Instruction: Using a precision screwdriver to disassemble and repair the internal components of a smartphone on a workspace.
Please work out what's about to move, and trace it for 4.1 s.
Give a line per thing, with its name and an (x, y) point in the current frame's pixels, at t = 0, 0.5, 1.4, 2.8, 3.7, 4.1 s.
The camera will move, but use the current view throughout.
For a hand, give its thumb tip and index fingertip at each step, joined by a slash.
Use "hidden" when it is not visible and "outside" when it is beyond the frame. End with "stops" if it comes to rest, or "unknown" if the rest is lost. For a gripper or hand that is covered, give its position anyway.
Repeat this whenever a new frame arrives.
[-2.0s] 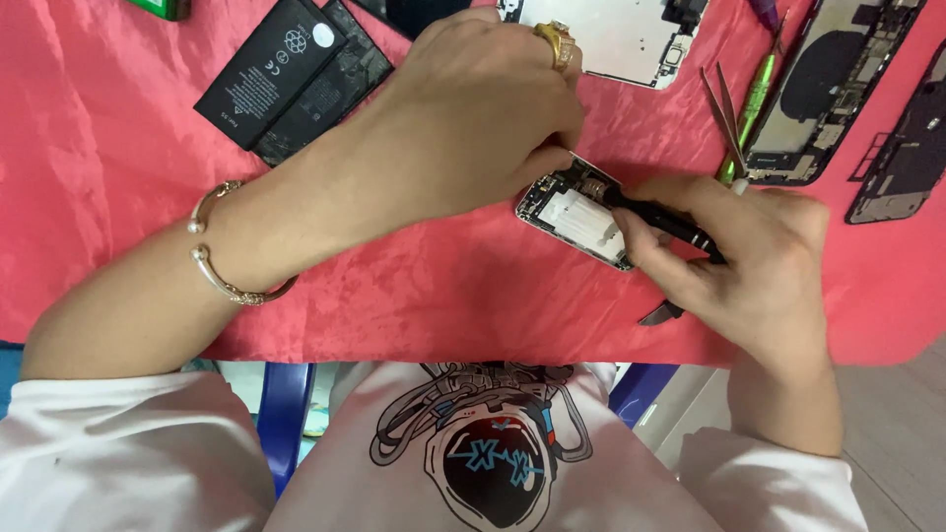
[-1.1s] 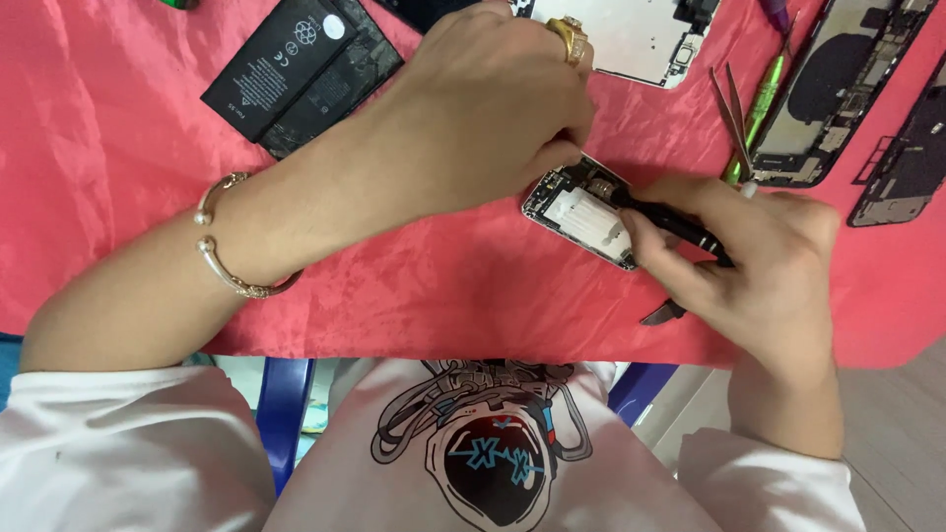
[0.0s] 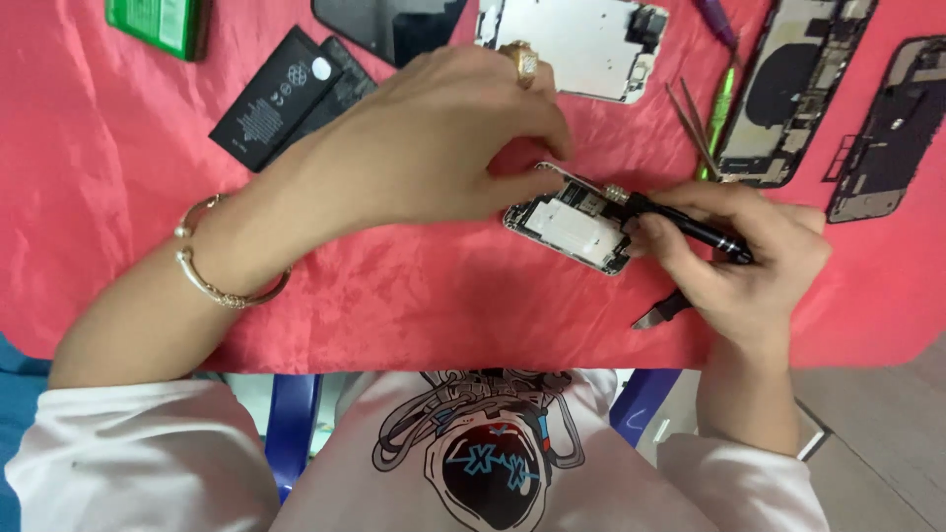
black precision screwdriver: (680, 222) (700, 229) (736, 247) (732, 264) (747, 261) (745, 258)
left hand: (551, 173)/(552, 166) (587, 179)/(589, 180) (614, 195)/(624, 196) (650, 216)/(659, 206) (655, 217)/(667, 201) (665, 221)/(675, 211)
right hand: (643, 210)/(662, 205) (663, 217)/(684, 206) (697, 227)/(712, 224) (688, 255)/(719, 242) (721, 243)/(718, 239) (726, 237)/(718, 235)

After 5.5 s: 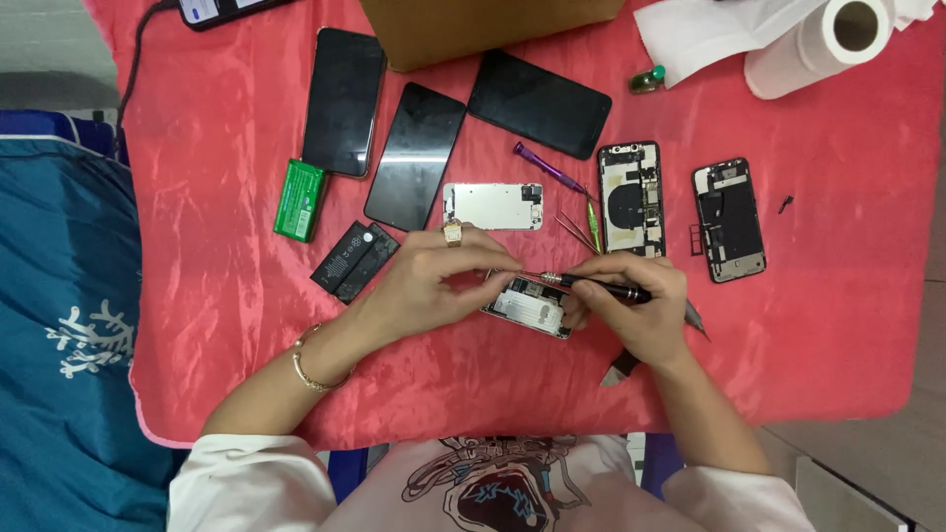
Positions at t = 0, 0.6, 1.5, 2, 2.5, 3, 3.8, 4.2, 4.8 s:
black precision screwdriver: (594, 285) (592, 287) (595, 293) (563, 301) (547, 295) (542, 292) stops
small opened phone body with white battery bay: (529, 303) (529, 303) (529, 303) (521, 297) (513, 294) stops
left hand: (512, 273)/(525, 270) (515, 274)/(521, 272) (493, 273)/(501, 257) (497, 266)/(493, 261) (478, 258)/(485, 264) (478, 255)/(474, 264) stops
right hand: (571, 285)/(568, 273) (569, 296)/(567, 275) (572, 292)/(574, 282) (544, 301)/(551, 292) (528, 295)/(538, 286) (524, 292)/(536, 283) stops

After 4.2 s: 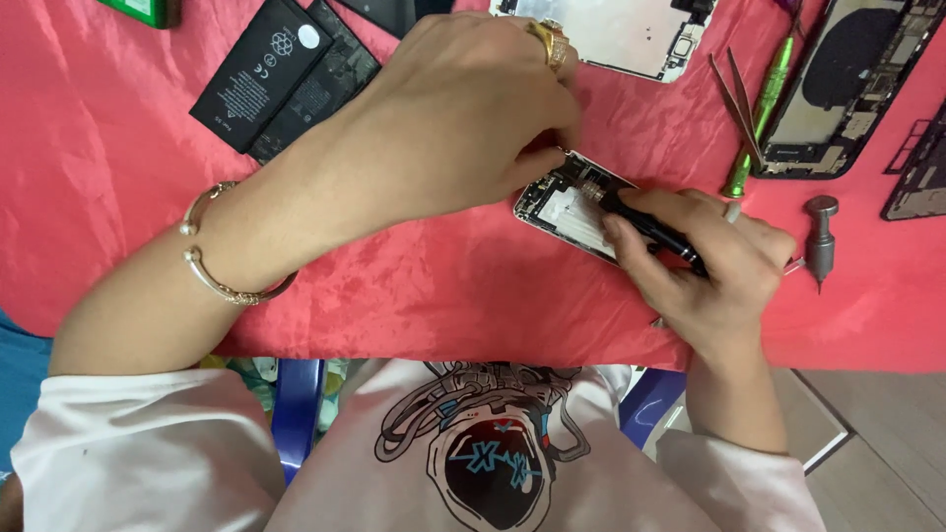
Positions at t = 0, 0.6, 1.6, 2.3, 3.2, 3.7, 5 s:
black precision screwdriver: (643, 225) (641, 224) (642, 226) (641, 225) (649, 223) (646, 223) (732, 220)
left hand: (543, 131)/(533, 148) (545, 127)/(530, 150) (545, 129)/(529, 151) (544, 123)/(530, 153) (537, 127)/(533, 154) (539, 127)/(531, 153) (626, 179)/(633, 143)
right hand: (610, 215)/(635, 207) (609, 214)/(631, 208) (611, 215)/(630, 209) (612, 212)/(633, 204) (616, 215)/(642, 198) (617, 213)/(636, 203) (714, 202)/(707, 201)

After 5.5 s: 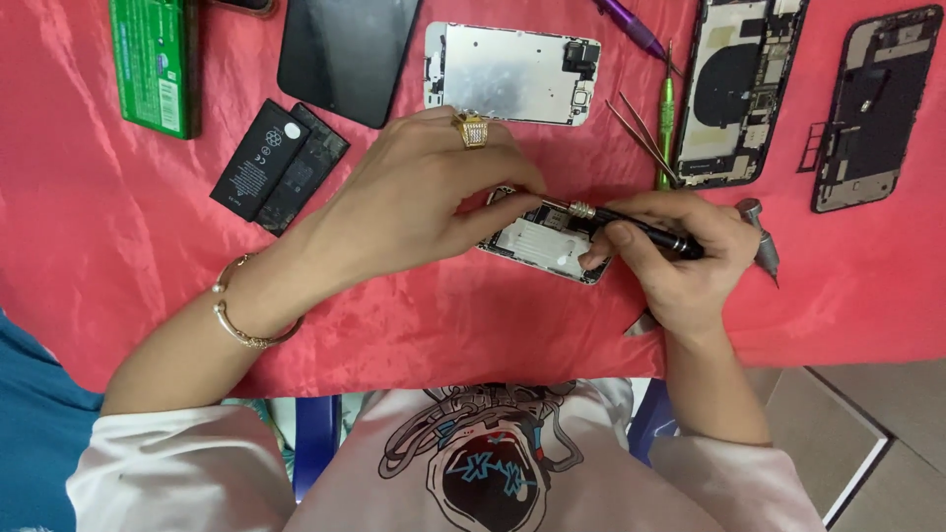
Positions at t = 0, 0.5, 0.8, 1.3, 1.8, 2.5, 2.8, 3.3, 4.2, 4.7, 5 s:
black precision screwdriver: (633, 226) (634, 231) (632, 231) (633, 231) (640, 238) (645, 239) (651, 238) (619, 252) (582, 261) (574, 254) (570, 251)
small opened phone body with white battery bay: (544, 235) (544, 235) (544, 235) (544, 235) (544, 235) (544, 235) (544, 235) (544, 235) (557, 242) (563, 238) (565, 238)
left hand: (542, 194)/(540, 188) (541, 196)/(540, 195) (541, 196)/(539, 193) (543, 192)/(546, 199) (555, 207)/(543, 199) (560, 220)/(555, 208) (556, 218)/(554, 195) (492, 157)/(494, 180) (511, 259)/(480, 236) (506, 252)/(494, 222) (509, 252)/(494, 222)
right hand: (614, 215)/(616, 217) (610, 220)/(619, 216) (608, 221)/(614, 220) (600, 231)/(621, 222) (622, 220)/(619, 226) (615, 235)/(632, 227) (622, 236)/(636, 225) (586, 244)/(599, 238) (560, 258)/(566, 243) (554, 251)/(562, 234) (552, 249)/(555, 231)

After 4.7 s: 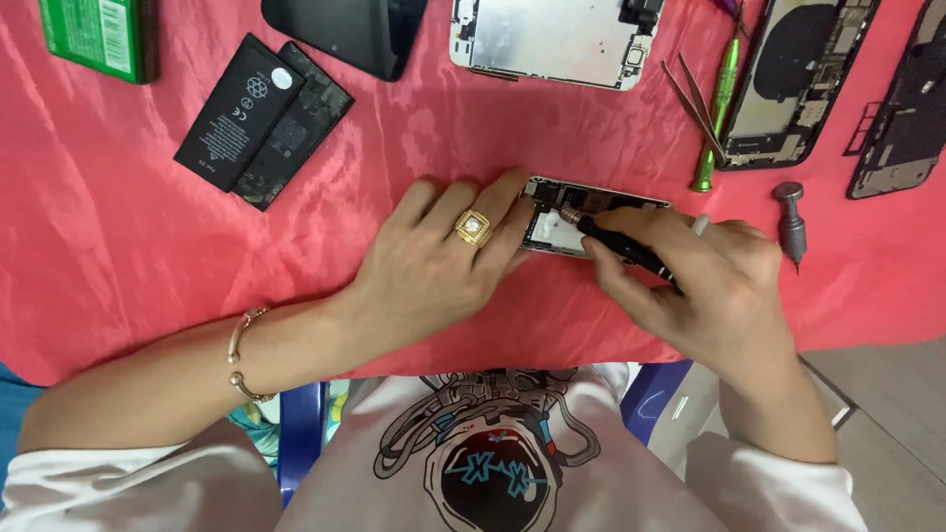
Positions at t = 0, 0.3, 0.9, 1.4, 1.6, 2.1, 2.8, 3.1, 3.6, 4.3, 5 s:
black precision screwdriver: (618, 242) (615, 239) (611, 239) (610, 240) (610, 240) (612, 240) (611, 240) (612, 241) (613, 240) (613, 240) (643, 255)
right hand: (593, 238)/(606, 219) (591, 235)/(600, 216) (590, 233)/(598, 214) (589, 232)/(598, 213) (585, 235)/(598, 216) (590, 233)/(606, 214) (586, 236)/(597, 215) (586, 236)/(597, 215) (588, 233)/(602, 212) (587, 232)/(601, 215) (606, 249)/(619, 236)

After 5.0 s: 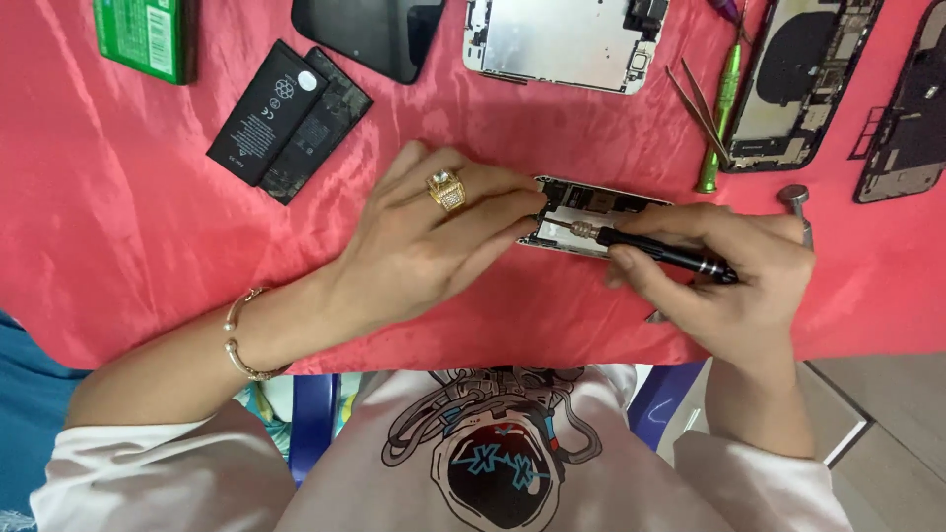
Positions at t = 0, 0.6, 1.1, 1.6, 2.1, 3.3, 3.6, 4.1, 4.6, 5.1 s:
black precision screwdriver: (649, 248) (665, 275) (660, 286) (660, 291) (654, 290) (643, 243) stops
left hand: (535, 220)/(533, 200) (524, 234)/(533, 220) (529, 261)/(536, 246) (532, 258)/(539, 246) (537, 255)/(540, 246) (519, 221)/(545, 199) (550, 229)/(542, 200) (544, 225)/(540, 198) (549, 233)/(541, 201) (549, 232)/(543, 198)
right hand: (613, 243)/(626, 231) (620, 271)/(641, 252) (617, 287)/(642, 261) (616, 289)/(644, 266) (611, 287)/(639, 267) (613, 234)/(628, 220) (605, 232)/(624, 217) stops

